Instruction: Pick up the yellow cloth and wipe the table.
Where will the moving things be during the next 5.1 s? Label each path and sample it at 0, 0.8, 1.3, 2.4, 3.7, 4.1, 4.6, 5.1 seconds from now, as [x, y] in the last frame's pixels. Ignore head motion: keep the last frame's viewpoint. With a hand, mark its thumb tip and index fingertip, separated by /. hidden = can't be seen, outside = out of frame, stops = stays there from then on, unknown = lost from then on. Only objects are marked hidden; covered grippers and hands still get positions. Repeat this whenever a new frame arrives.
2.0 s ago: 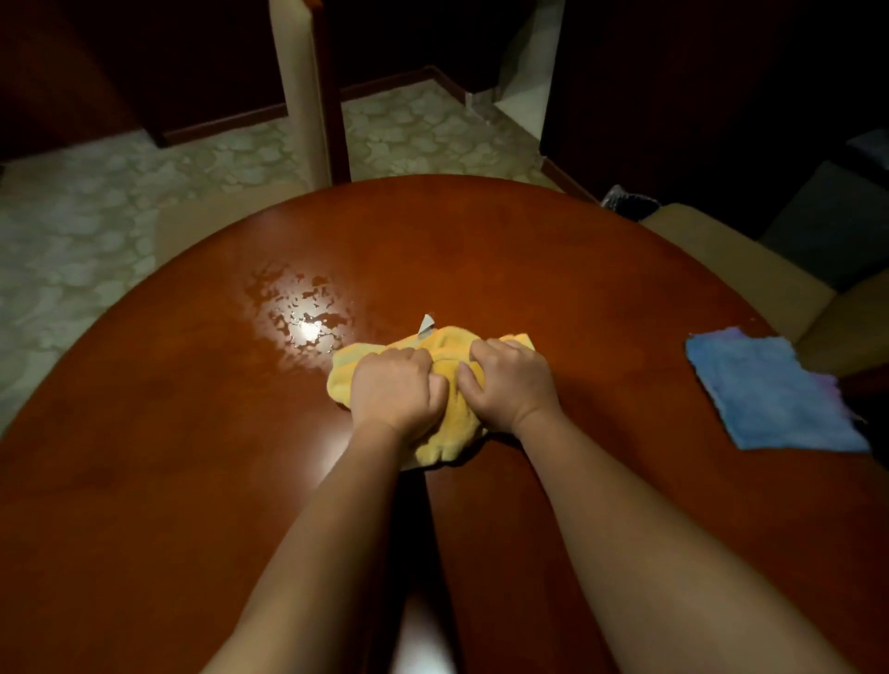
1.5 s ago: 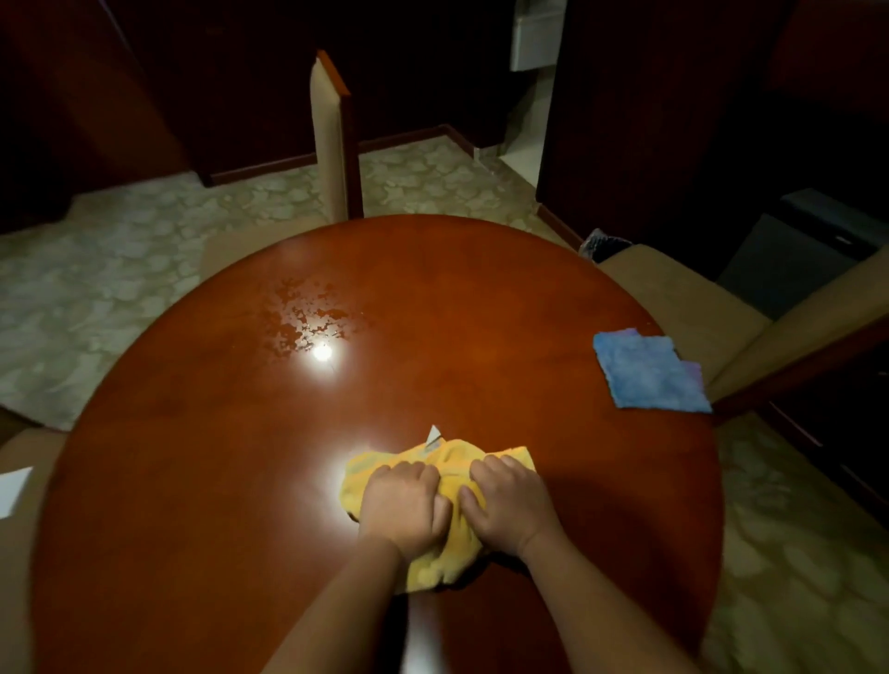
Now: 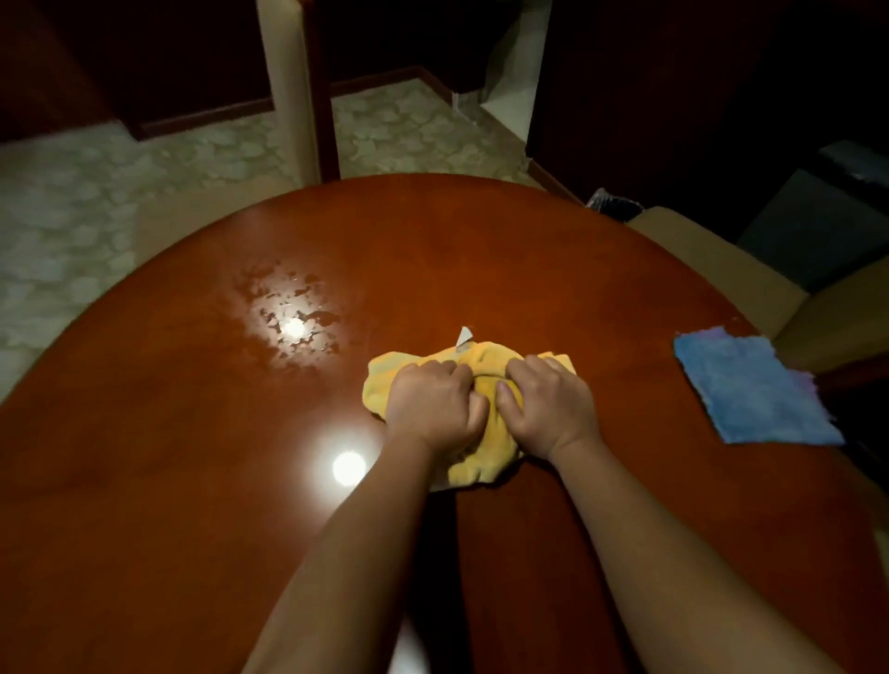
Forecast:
yellow cloth: [489, 409] [240, 558] [228, 355] [89, 535] [8, 493] outside [75, 387] [151, 297]
left hand: [472, 393]/[451, 405] [210, 555]/[198, 566] [200, 336]/[193, 352] [62, 525]/[56, 539] outside outside [57, 368]/[57, 376] [134, 275]/[134, 286]
right hand: [500, 380]/[515, 387] [246, 525]/[273, 512] [233, 325]/[258, 332] [95, 505]/[130, 496] [20, 467]/[64, 476] [1, 511]/[40, 517] [86, 365]/[115, 377] [161, 278]/[185, 296]

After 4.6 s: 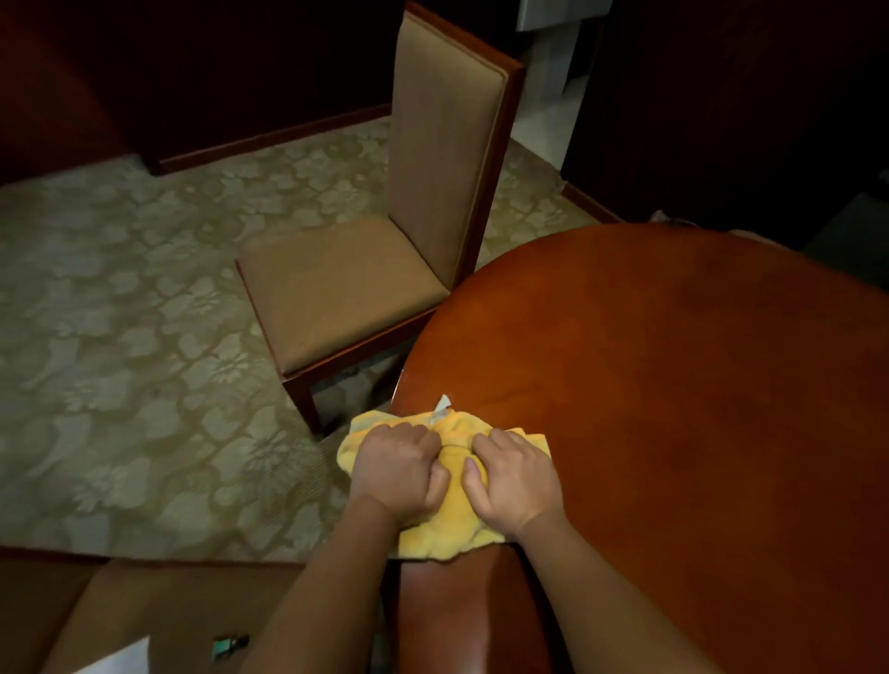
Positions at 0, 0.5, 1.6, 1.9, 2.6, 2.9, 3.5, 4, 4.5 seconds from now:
yellow cloth: [456, 481] [465, 375] outside [488, 588] [493, 369] [496, 369] [512, 593] outside outside
left hand: [438, 463]/[423, 470] [451, 355]/[437, 364] [473, 668]/[450, 673] [468, 568]/[448, 574] [479, 344]/[464, 356] [483, 339]/[469, 346] [490, 584]/[467, 593] outside outside
right hand: [468, 457]/[480, 465] [480, 356]/[489, 370] [509, 662]/[522, 647] [499, 562]/[515, 563] [508, 345]/[516, 358] [506, 340]/[516, 350] [527, 576]/[532, 549] outside outside

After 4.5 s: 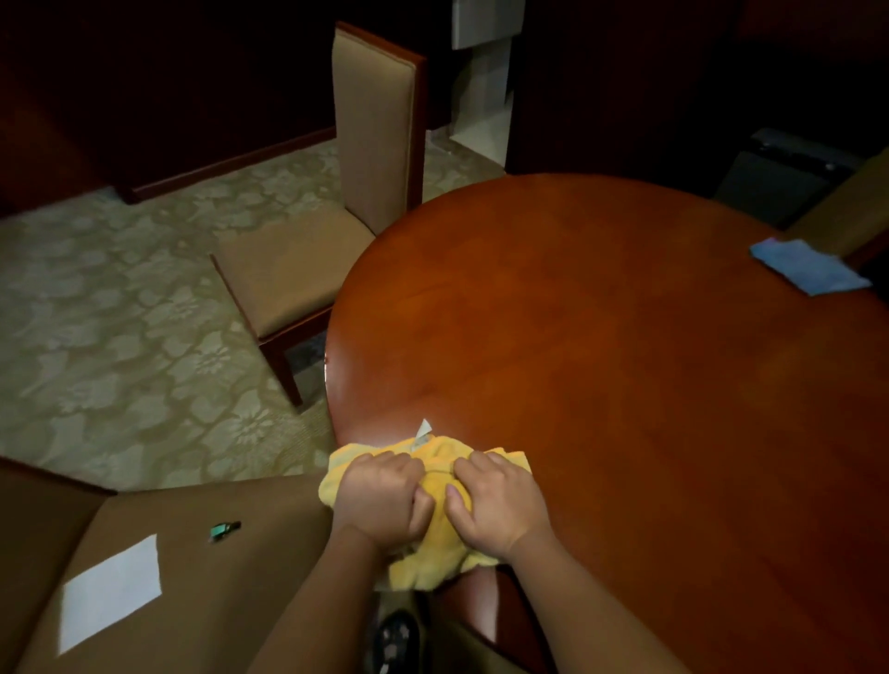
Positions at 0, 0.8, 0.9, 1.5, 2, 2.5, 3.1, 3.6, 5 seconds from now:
yellow cloth: [438, 507] [444, 348] [446, 341] [450, 304] [466, 243] [478, 215] [413, 293] [430, 255] [422, 282]
left hand: [422, 492]/[407, 497] [431, 333]/[419, 343] [434, 327]/[421, 335] [438, 291]/[428, 298] [457, 228]/[448, 237] [470, 198]/[460, 208] [402, 281]/[394, 290] [420, 239]/[415, 248] [416, 268]/[409, 276]
right hand: [448, 487]/[463, 491] [453, 331]/[463, 340] [455, 323]/[464, 334] [462, 284]/[464, 295] [479, 226]/[480, 240] [490, 194]/[495, 211] [419, 269]/[432, 286] [441, 238]/[447, 252] [432, 270]/[438, 282]

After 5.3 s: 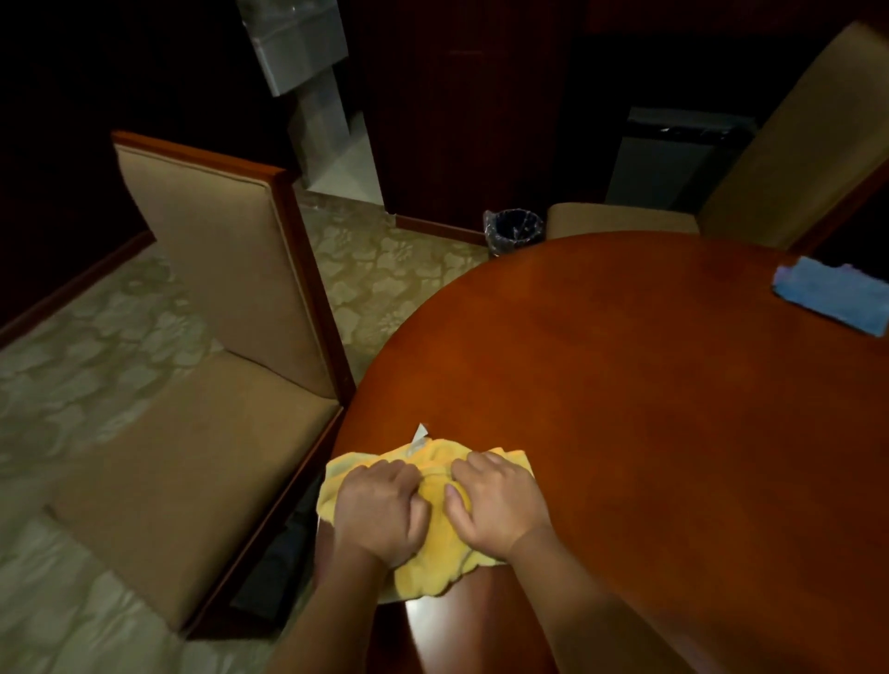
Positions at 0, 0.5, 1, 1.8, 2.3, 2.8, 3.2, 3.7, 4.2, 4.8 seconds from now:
yellow cloth: [436, 514] [445, 402] [424, 445] [451, 419] [446, 430] [399, 506] [432, 447] [368, 543] [399, 496] [430, 445]
left hand: [421, 496]/[410, 508] [431, 381]/[426, 387] [409, 427]/[397, 437] [443, 399]/[437, 402] [431, 409]/[418, 418] [384, 485]/[378, 487] [420, 422]/[414, 429] [354, 523]/[343, 527] [393, 473]/[387, 471] [418, 424]/[405, 431]
right hand: [446, 487]/[457, 490] [461, 383]/[470, 394] [441, 428]/[455, 440] [468, 407]/[480, 422] [464, 412]/[476, 427] [415, 491]/[431, 500] [446, 433]/[464, 443] [380, 536]/[402, 544] [415, 482]/[434, 494] [449, 430]/[463, 447]

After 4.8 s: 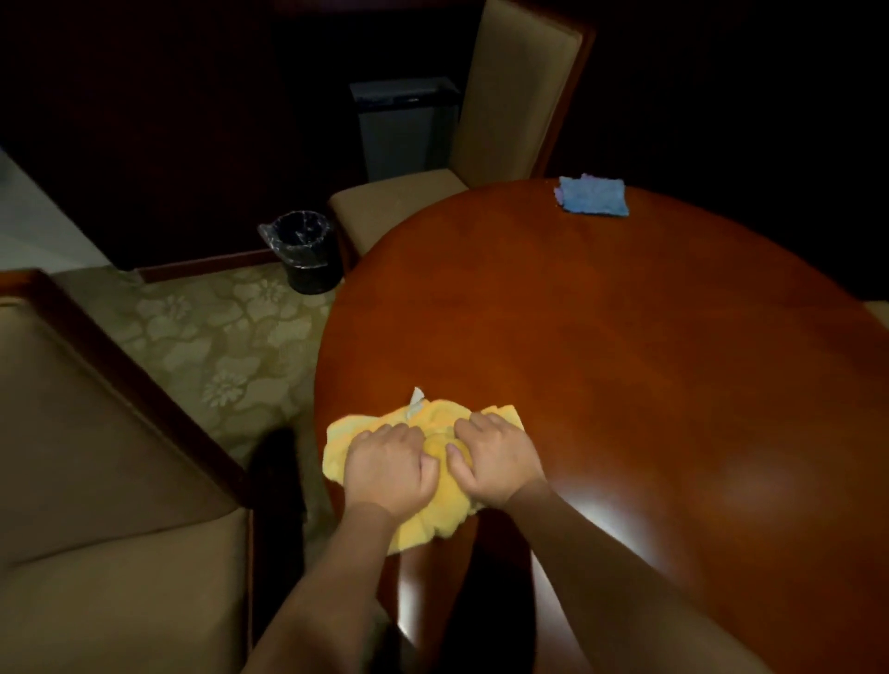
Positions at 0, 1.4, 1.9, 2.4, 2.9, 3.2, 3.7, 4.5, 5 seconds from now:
yellow cloth: [442, 468] [428, 345] [471, 471] [505, 444] [522, 376] [508, 439] [499, 456] [525, 320] [511, 377]
left hand: [421, 457]/[409, 473] [411, 331]/[404, 343] [456, 454]/[441, 467] [493, 419]/[479, 429] [513, 349]/[497, 361] [502, 414]/[487, 421] [487, 430]/[472, 443] [517, 295]/[502, 309] [502, 354]/[484, 368]
right hand: [451, 443]/[465, 450] [440, 323]/[451, 335] [485, 453]/[498, 462] [521, 425]/[530, 437] [540, 352]/[549, 371] [523, 420]/[535, 437] [512, 430]/[520, 439] [539, 294]/[546, 312] [527, 353]/[532, 366]

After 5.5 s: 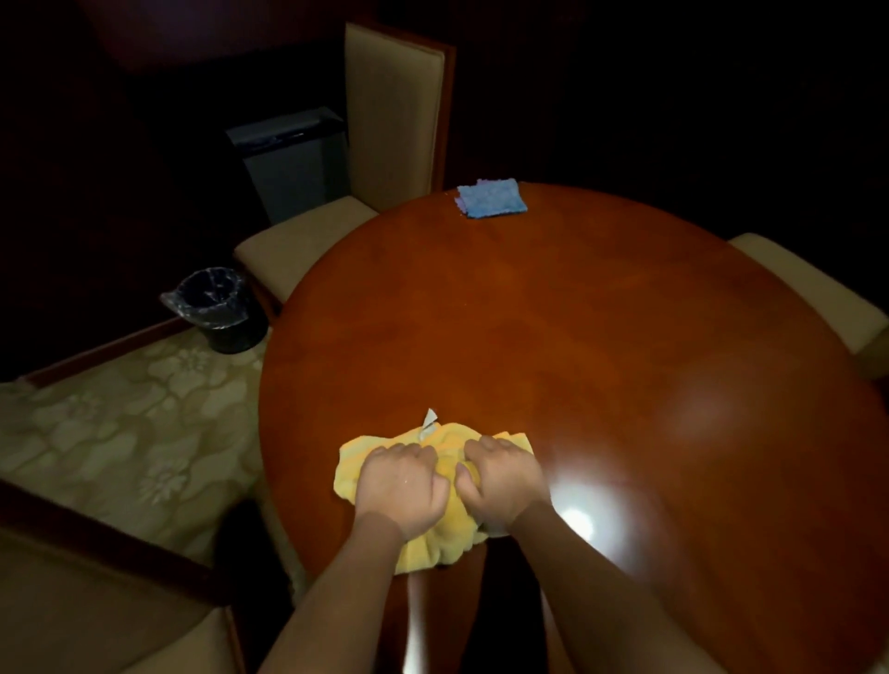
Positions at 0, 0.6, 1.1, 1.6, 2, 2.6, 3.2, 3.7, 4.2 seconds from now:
yellow cloth: [451, 492] [444, 365] [444, 341] [388, 480] [360, 513] [348, 370] [338, 472] [331, 460] [325, 354]
left hand: [438, 468]/[429, 470] [430, 347]/[423, 360] [429, 319]/[422, 331] [368, 463]/[366, 472] [337, 499]/[328, 514] [327, 352]/[323, 366] [315, 462]/[311, 479] [311, 444]/[302, 460] [303, 338]/[300, 355]
right hand: [459, 468]/[475, 478] [456, 344]/[466, 354] [451, 317]/[463, 327] [395, 451]/[411, 458] [363, 481]/[378, 483] [355, 344]/[364, 351] [343, 443]/[362, 450] [336, 434]/[351, 438] [324, 324]/[341, 337]

